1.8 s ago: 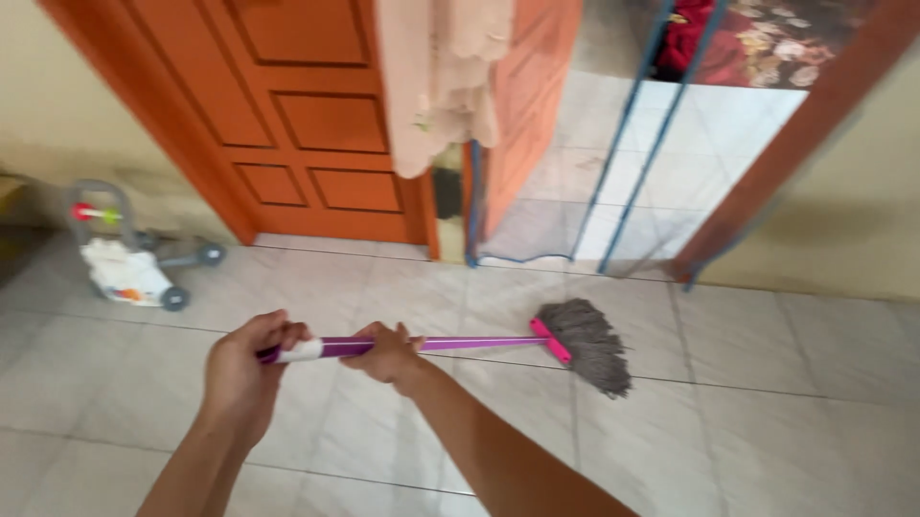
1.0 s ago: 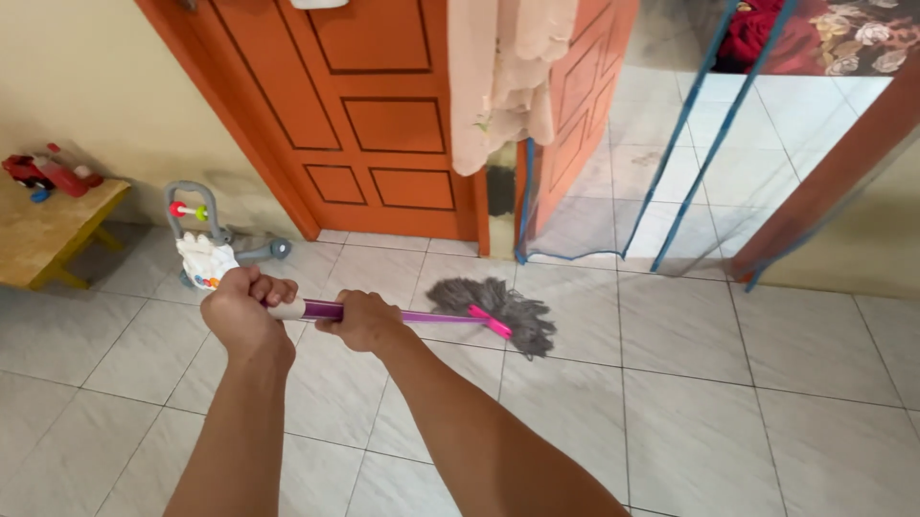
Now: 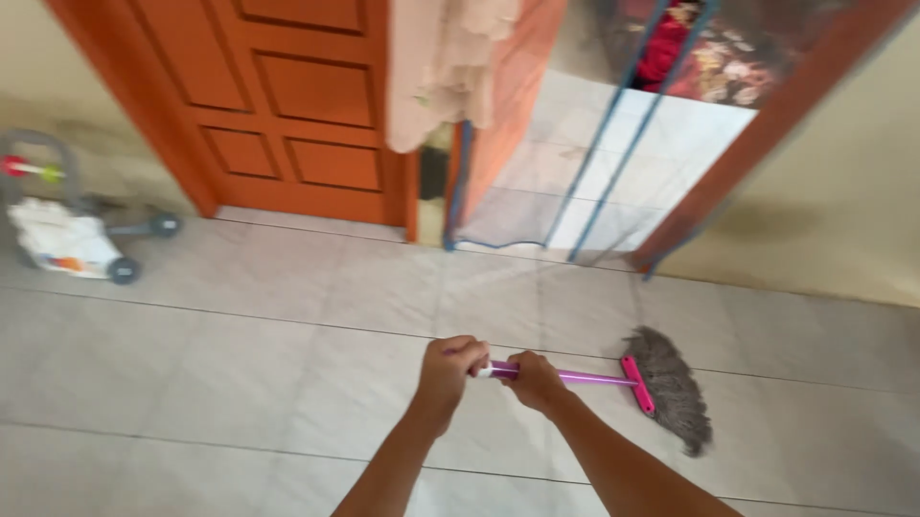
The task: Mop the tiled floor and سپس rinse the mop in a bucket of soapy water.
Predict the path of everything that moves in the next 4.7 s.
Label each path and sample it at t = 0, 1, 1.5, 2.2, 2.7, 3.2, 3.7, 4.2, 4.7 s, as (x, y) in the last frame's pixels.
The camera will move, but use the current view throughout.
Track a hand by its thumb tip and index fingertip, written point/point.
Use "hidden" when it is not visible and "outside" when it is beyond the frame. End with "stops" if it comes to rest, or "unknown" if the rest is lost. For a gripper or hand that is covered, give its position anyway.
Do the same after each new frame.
purple-handled mop with gray strings: (589, 378) (323, 384) (638, 461) (143, 423) (130, 437) outside outside outside outside
left hand: (483, 346)/(474, 368) (12, 242)/(8, 269) (527, 350)/(508, 388) outside outside (449, 421)/(442, 448) outside outside outside
right hand: (500, 379)/(507, 379) (168, 352)/(202, 351) (528, 405)/(545, 406) outside/(54, 371) outside/(16, 363) (476, 480)/(494, 475) outside outside outside

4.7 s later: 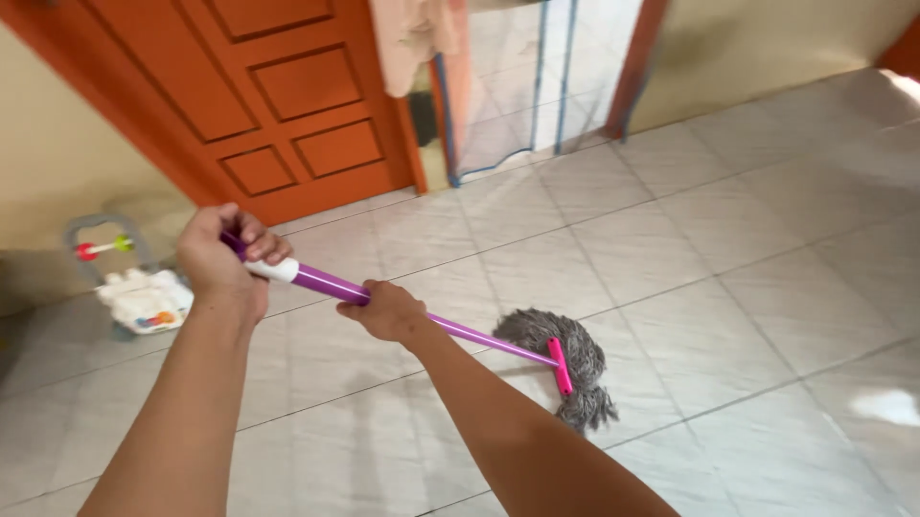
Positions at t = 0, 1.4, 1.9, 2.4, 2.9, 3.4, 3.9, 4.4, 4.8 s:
purple-handled mop with gray strings: (460, 330) (468, 404) (493, 427) outside outside outside outside outside outside
left hand: (226, 208)/(229, 233) (230, 280)/(221, 307) (256, 295)/(254, 317) (821, 428)/(833, 444) outside (276, 381)/(271, 403) (317, 385)/(311, 404) outside outside
right hand: (335, 307)/(360, 312) (328, 366)/(353, 367) (358, 380)/(386, 380) (792, 478)/(805, 482) outside (377, 445)/(392, 429) (399, 477)/(423, 475) outside outside

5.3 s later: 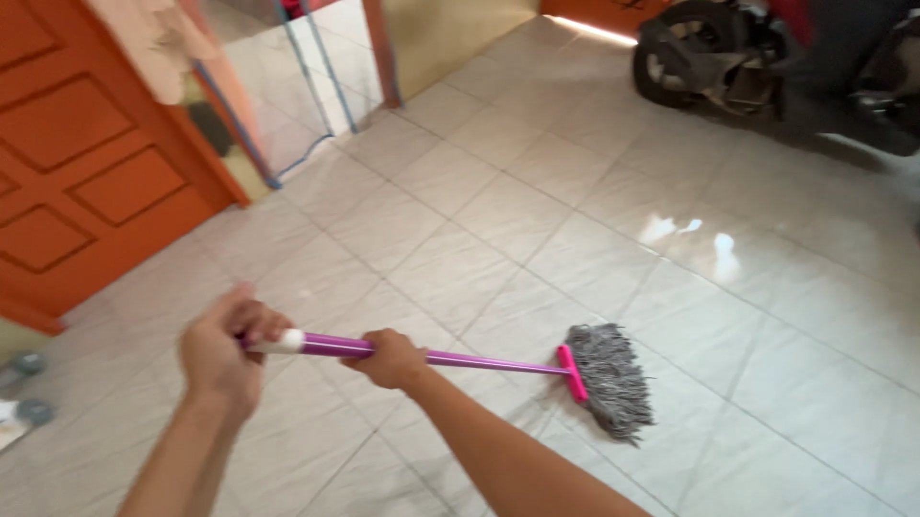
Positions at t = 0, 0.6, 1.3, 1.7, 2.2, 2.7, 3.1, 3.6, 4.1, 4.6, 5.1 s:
purple-handled mop with gray strings: (471, 360) (425, 368) outside outside (549, 387) (433, 405) (667, 489) outside outside (330, 510) outside
left hand: (244, 284)/(231, 322) (145, 253)/(138, 282) (777, 354)/(790, 373) (832, 413)/(843, 446) (338, 246)/(326, 276) (190, 245)/(176, 274) (493, 285)/(483, 312) (707, 479)/(694, 512) (205, 384)/(189, 416) (6, 375)/outside outside
right hand: (342, 363)/(357, 359) (283, 346)/(315, 351) (768, 404)/(777, 407) (807, 455)/(815, 452) (412, 347)/(426, 349) (303, 350)/(329, 349) (520, 378)/(538, 381) (678, 504)/(692, 510) (325, 449)/(342, 446) (179, 453)/(220, 446) outside

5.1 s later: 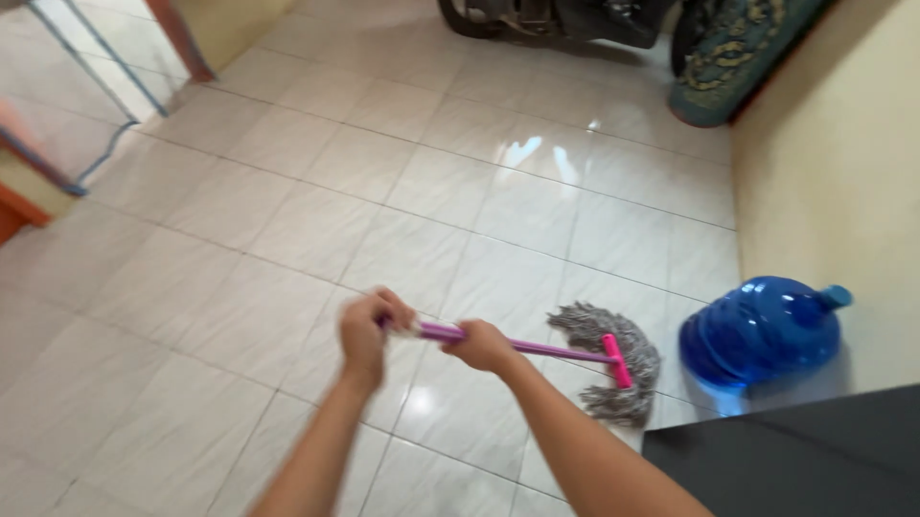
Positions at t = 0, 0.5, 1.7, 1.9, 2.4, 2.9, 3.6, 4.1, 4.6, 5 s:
purple-handled mop with gray strings: (543, 349) (519, 364) (358, 397) (480, 418) (421, 432) outside (229, 381) (451, 292) (117, 421) outside
left hand: (384, 305)/(392, 322) (346, 349)/(352, 356) (113, 254)/(122, 278) (307, 293)/(315, 310) (218, 396)/(224, 427) outside outside (341, 319)/(356, 321) outside outside
right hand: (440, 348)/(453, 344) (416, 376)/(428, 367) (248, 339)/(267, 338) (378, 353)/(393, 353) (327, 418)/(344, 416) outside (118, 424)/(145, 403) (397, 327)/(411, 314) outside/(19, 467) outside

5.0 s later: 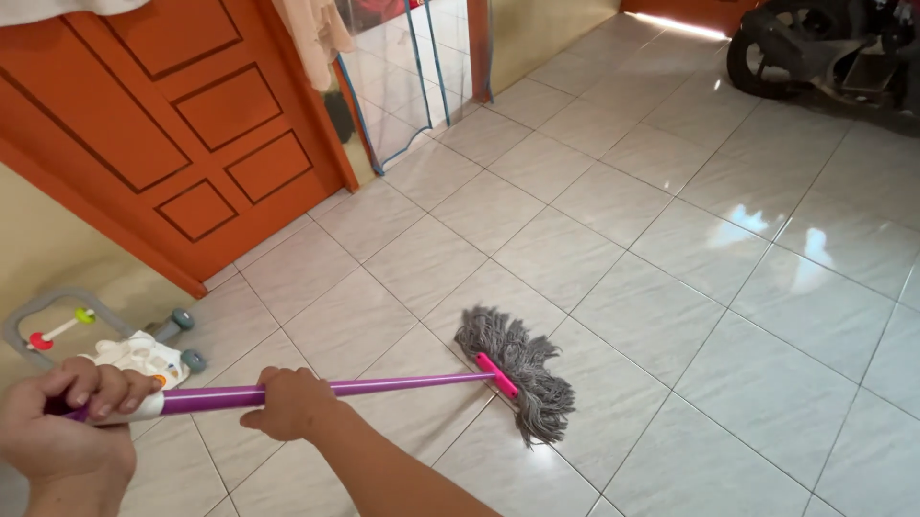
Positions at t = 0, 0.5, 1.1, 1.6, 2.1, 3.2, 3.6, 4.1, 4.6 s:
purple-handled mop with gray strings: (381, 385) (612, 313) (777, 281) (475, 259) (503, 248) (763, 215) (592, 165) (664, 173) outside
left hand: (61, 378)/(71, 405) (439, 249)/(441, 268) (687, 245)/(692, 272) (300, 199)/(307, 220) (328, 182)/(331, 201) (659, 154)/(660, 168) (497, 56)/(504, 74) (565, 81)/(568, 91) (854, 130)/(861, 136)
right hand: (239, 424)/(267, 394) (501, 323)/(505, 308) (677, 310)/(685, 303) (369, 278)/(384, 285) (394, 258)/(409, 258) (663, 221)/(671, 219) (502, 159)/(506, 167) (575, 165)/(580, 168) (813, 203)/(824, 212)

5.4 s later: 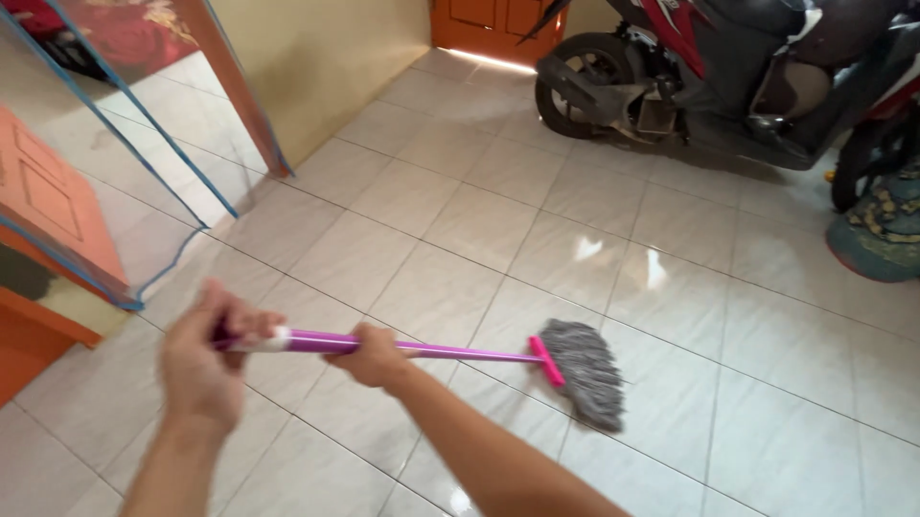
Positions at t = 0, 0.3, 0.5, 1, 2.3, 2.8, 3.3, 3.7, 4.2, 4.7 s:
purple-handled mop with gray strings: (446, 352) (389, 336) (453, 327) (743, 303) (515, 250) (719, 227) (874, 262) (704, 258) (533, 263) (740, 310)
left hand: (206, 281)/(226, 325) (115, 279)/(138, 327) (222, 275)/(239, 306) (626, 225)/(629, 240) (365, 179)/(371, 203) (617, 146)/(621, 167) (797, 231)/(796, 240) (601, 205)/(599, 215) (370, 188)/(377, 207) (627, 215)/(629, 234)
right hand: (321, 358)/(349, 355) (247, 360)/(280, 351) (316, 350)/(342, 338) (628, 289)/(636, 292) (405, 259)/(421, 259) (612, 223)/(620, 225) (764, 282)/(780, 277) (604, 264)/(614, 263) (423, 263)/(436, 265) (616, 287)/(625, 290)

